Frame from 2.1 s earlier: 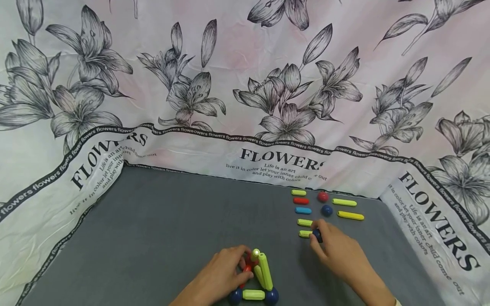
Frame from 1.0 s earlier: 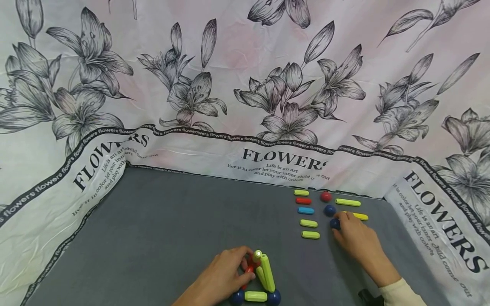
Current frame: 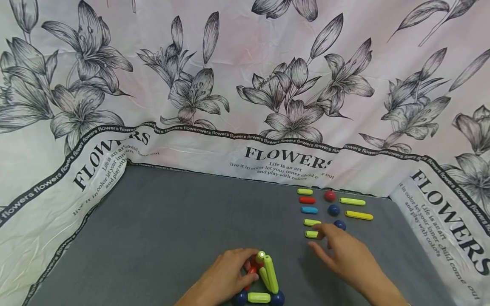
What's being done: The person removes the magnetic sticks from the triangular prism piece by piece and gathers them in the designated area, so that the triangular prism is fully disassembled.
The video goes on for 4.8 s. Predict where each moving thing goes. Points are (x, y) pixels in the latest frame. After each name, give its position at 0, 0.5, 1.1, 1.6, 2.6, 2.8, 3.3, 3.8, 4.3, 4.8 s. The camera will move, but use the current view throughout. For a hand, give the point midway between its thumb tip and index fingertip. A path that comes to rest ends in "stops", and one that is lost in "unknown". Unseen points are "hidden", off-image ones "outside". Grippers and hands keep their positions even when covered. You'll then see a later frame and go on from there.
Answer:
long lime-green magnetic stick: (271, 275) (271, 275) (271, 274) (279, 281) (290, 282) (299, 273) (336, 250) (358, 245) (370, 234) (367, 226)
right hand: (313, 238) (280, 282) (272, 288) (278, 292) (291, 289) (299, 281) (334, 255) (357, 247) (373, 236) (372, 226)

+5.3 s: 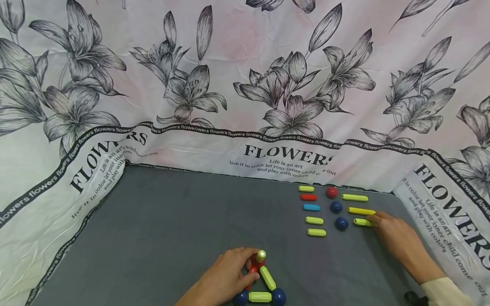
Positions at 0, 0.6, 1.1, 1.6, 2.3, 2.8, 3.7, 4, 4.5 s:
short lime-green magnetic stick: (261, 256) (261, 256) (261, 256) (261, 256) (266, 256) (271, 258) hidden hidden (288, 256)
right hand: (370, 223) (365, 220) (297, 241) (266, 256) (267, 258) (274, 259) (269, 259) (270, 259) (286, 257)

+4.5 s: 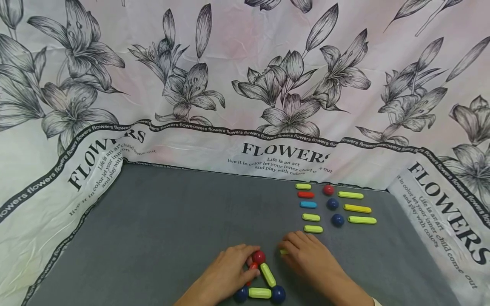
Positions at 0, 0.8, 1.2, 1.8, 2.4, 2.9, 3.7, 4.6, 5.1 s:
short lime-green magnetic stick: (286, 252) (312, 247) (312, 244) (311, 242) (317, 243) stops
red magnetic ball: (259, 257) (259, 257) (258, 258) (257, 259) (256, 263) (253, 267) stops
left hand: (266, 261) (266, 262) (265, 263) (266, 264) (270, 268) (267, 272) stops
right hand: (284, 253) (311, 249) (312, 245) (310, 244) (293, 265) (278, 296) (273, 297) (272, 297) (276, 295)

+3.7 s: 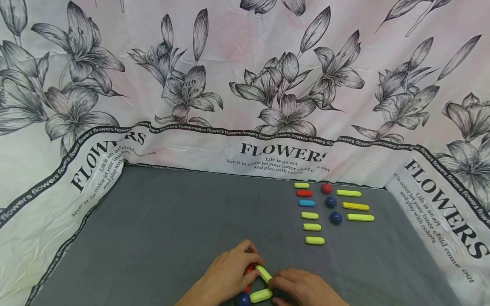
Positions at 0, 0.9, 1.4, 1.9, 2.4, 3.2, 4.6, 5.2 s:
dark blue magnetic ball: (277, 292) (276, 291) (279, 292) (308, 257) (340, 236) stops
left hand: (267, 269) (266, 269) (266, 268) (266, 268) (266, 267) (265, 264) (259, 261) (259, 261)
right hand: (273, 293) (271, 293) (275, 291) (303, 258) (337, 233) (339, 230) (262, 269) (262, 269)

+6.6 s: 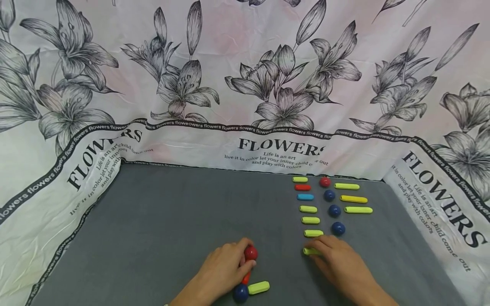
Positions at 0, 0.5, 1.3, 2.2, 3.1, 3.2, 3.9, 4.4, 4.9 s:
short lime-green magnetic stick: (259, 287) (259, 287) (259, 287) (259, 288) (268, 286) (271, 284) (286, 275) (303, 260) (317, 257)
dark blue magnetic ball: (240, 292) (240, 292) (240, 292) (240, 292) (251, 291) (254, 287) (266, 279) (266, 276) (267, 273)
red magnetic ball: (250, 252) (251, 253) (250, 253) (250, 253) (241, 259) (240, 260) (234, 270) stops
left hand: (259, 255) (259, 255) (259, 255) (259, 255) (254, 261) (253, 264) (250, 274) stops
right hand: (310, 254) (314, 250) (313, 250) (263, 288) (264, 288) (265, 286) (278, 276) (299, 263) (316, 260)

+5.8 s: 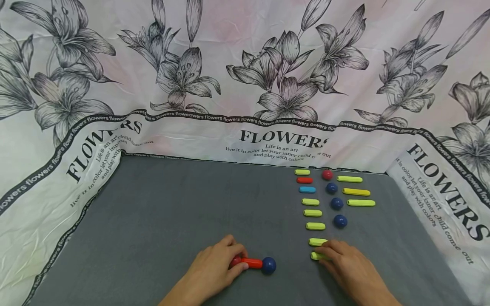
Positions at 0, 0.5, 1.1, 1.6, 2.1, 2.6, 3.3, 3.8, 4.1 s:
dark blue magnetic ball: (269, 265) (269, 265) (269, 265) (269, 266) (268, 266) (274, 264) (323, 242) (343, 241) (347, 241)
right hand: (319, 258) (319, 258) (278, 264) (265, 265) (264, 267) (272, 264) (319, 243) (339, 240) (344, 240)

